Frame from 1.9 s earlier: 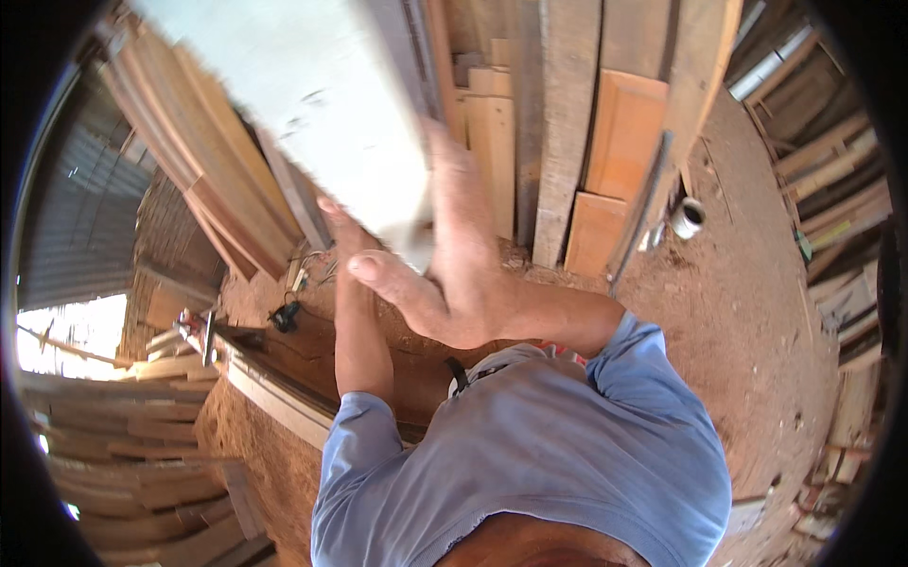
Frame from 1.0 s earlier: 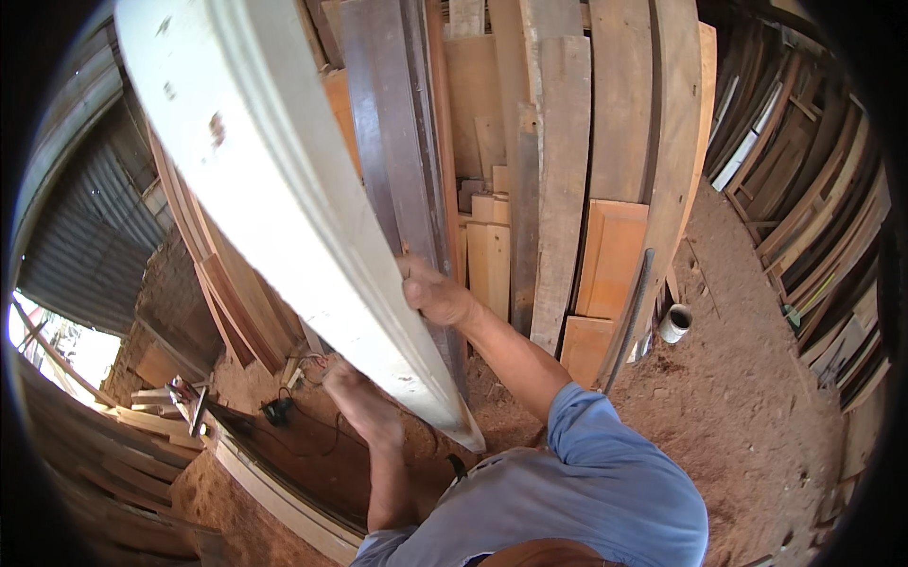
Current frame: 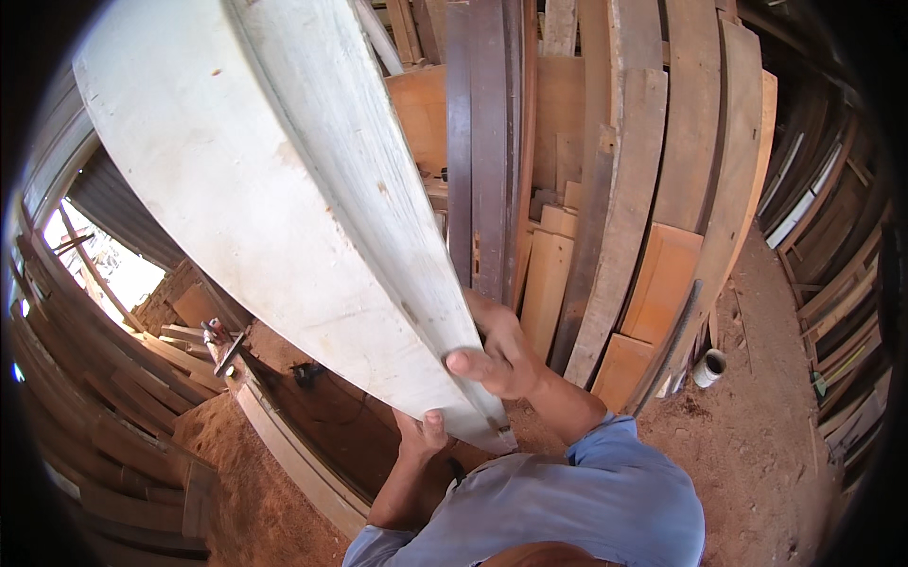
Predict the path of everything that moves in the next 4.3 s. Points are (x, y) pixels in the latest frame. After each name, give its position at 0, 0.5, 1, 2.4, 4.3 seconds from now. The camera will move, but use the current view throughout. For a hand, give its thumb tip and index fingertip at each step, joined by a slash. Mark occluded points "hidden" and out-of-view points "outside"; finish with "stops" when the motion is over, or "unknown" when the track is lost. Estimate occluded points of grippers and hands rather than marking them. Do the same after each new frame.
white painted door-frame beam: (366, 291) (493, 237) (621, 160) (641, 151) (641, 151)
left hand: (437, 411)/(421, 368) (495, 359)/(492, 314) (601, 235)/(587, 220) (580, 279)/(574, 272) (688, 439)/(680, 437)
right hand: (451, 362)/(426, 302) (577, 301)/(566, 230) (645, 180)/(640, 175) (637, 306)/(645, 307) (674, 551)/(674, 551)

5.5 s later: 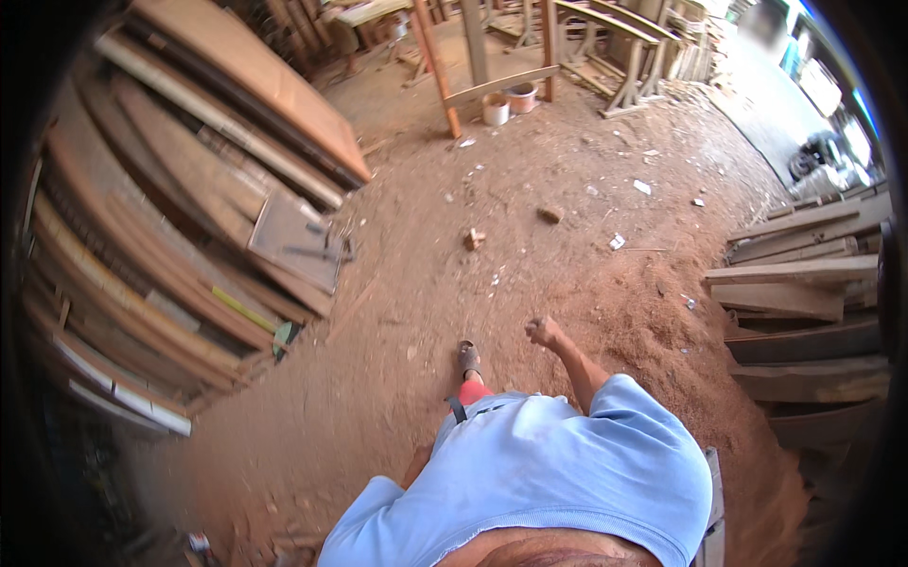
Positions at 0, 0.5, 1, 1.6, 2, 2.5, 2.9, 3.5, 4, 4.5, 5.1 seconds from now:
left hand: (432, 419)/(433, 420) (428, 240)/(426, 243) (509, 223)/(507, 229) (530, 173)/(526, 179) (546, 152)/(541, 157) (568, 148)/(563, 151) (591, 187)/(589, 191) (575, 293)/(578, 299) (587, 306)/(589, 301) (594, 455)/(592, 453) (590, 474)/(589, 467)
right hand: (534, 326)/(536, 332) (582, 344)/(583, 348) (632, 226)/(629, 232) (641, 266)/(641, 266) (618, 224)/(616, 223) (599, 214)/(596, 218) (541, 276)/(534, 274) (453, 309)/(451, 306) (480, 385)/(480, 379) (461, 411)/(460, 405) (462, 548)/(458, 547)

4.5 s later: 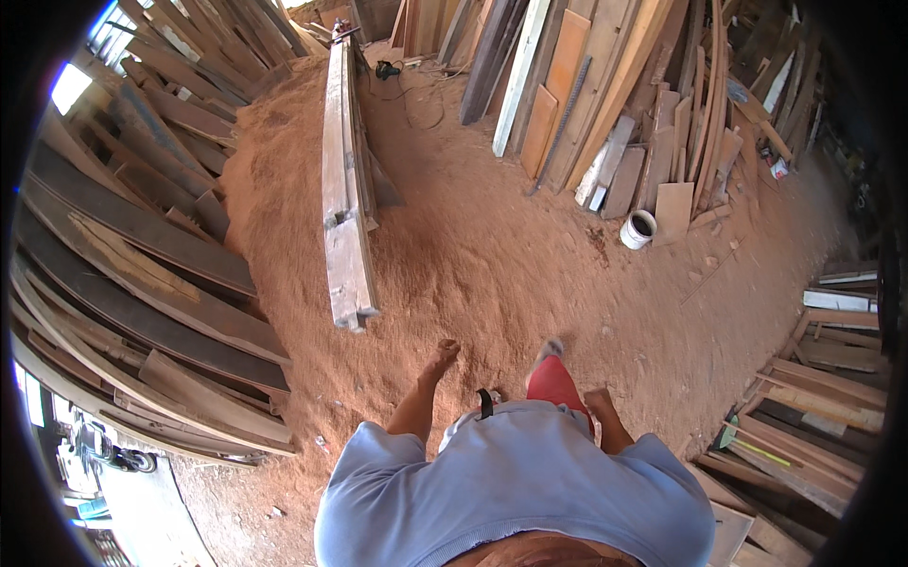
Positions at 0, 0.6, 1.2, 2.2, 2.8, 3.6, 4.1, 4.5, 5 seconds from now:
long brown notched wooden beam: (339, 156) (339, 156) (339, 156) (339, 156) (306, 78) (312, 88) stops
left hand: (449, 349)/(447, 348) (447, 323)/(448, 330) (445, 255)/(443, 261) (387, 155)/(389, 161) (319, 83)/(310, 88) (315, 91)/(302, 102) (317, 90)/(306, 104) (315, 88)/(303, 101) (314, 105)/(316, 113)
right hand: (577, 393)/(578, 398) (565, 239)/(568, 239) (504, 165)/(504, 169) (455, 91)/(457, 90) (415, 97)/(415, 98) (375, 73)/(378, 74) (324, 69)/(329, 68) (330, 63)/(330, 62) (303, 83)/(299, 83)

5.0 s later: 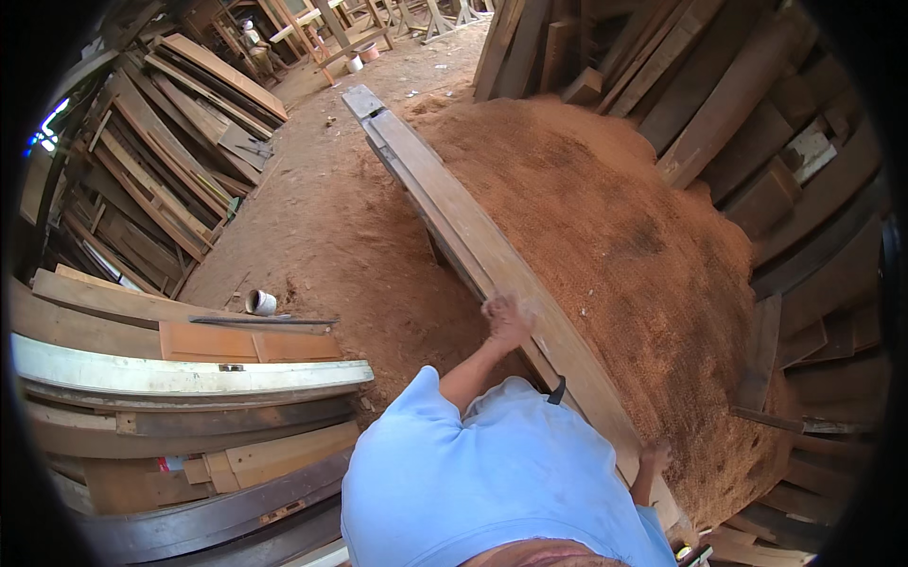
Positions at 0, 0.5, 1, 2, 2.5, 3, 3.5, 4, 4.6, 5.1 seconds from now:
long brown notched wooden beam: (546, 340) (546, 330) (539, 331) (552, 350) (558, 355) (572, 378) (569, 391) (548, 400) (597, 388) (604, 395)
left hand: (535, 319)/(513, 293) (510, 301)/(502, 306) (513, 304)/(515, 304) (495, 285)/(505, 287) (495, 282)/(506, 286) (533, 345)/(529, 306) (567, 431)/(613, 416) (548, 424)/(587, 423) (603, 420)/(630, 407) (607, 421)/(635, 402)
right hand: (651, 444)/(664, 447) (604, 399)/(621, 398) (605, 401)/(623, 402) (585, 411)/(610, 405) (621, 438)/(643, 441) (649, 522)/(648, 533) (651, 512)/(645, 523) (627, 546)/(619, 551) (625, 488)/(628, 503) (635, 516)/(636, 523)

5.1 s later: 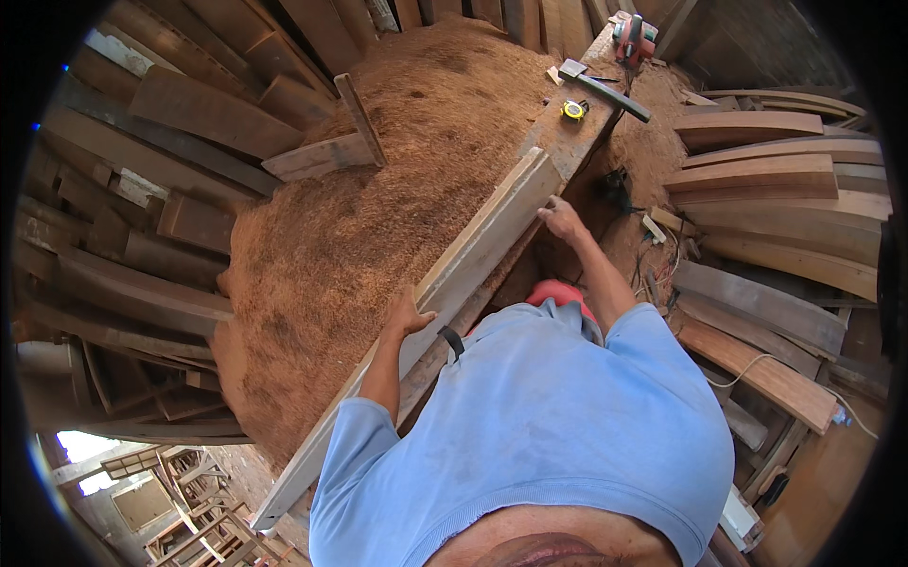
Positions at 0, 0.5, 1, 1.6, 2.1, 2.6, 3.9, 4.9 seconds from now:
long brown notched wooden beam: (428, 305) (429, 312) (431, 303) (410, 345) (405, 381) (388, 383) (377, 427) (375, 437)
left hand: (434, 318)/(411, 289) (433, 321)/(410, 294) (432, 322)/(410, 294) (445, 322)/(422, 294) (459, 299)/(437, 289) (462, 329)/(448, 320) (368, 448)/(369, 445) (379, 454)/(384, 449)
right hand: (537, 211)/(549, 197) (537, 191)/(555, 170) (544, 200)/(556, 173) (533, 159)/(533, 152) (414, 349)/(394, 331) (422, 354)/(402, 336) (461, 345)/(439, 338) (412, 377)/(403, 355)

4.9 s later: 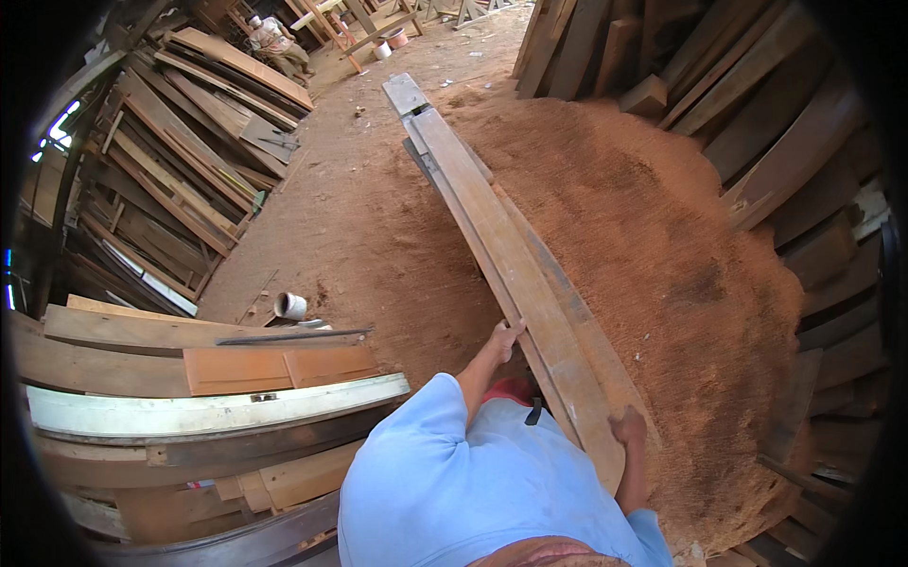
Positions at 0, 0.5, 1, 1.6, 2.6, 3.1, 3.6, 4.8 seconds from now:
long brown notched wooden beam: (546, 326) (527, 302) (521, 273) (510, 269) (483, 259) (437, 220) (425, 152) (343, 547)
left hand: (524, 320)/(521, 317) (491, 280)/(502, 288) (477, 237)/(486, 250) (472, 233)/(481, 252) (451, 243)/(478, 249) (407, 214)/(442, 209) (367, 149)/(393, 126) (163, 443)/(109, 353)
right hand: (605, 419)/(623, 409) (564, 354)/(586, 343) (561, 353)/(579, 348) (557, 351)/(567, 346) (536, 375)/(557, 364) (497, 360)/(523, 350) (491, 342)/(520, 328) (377, 540)/(432, 549)

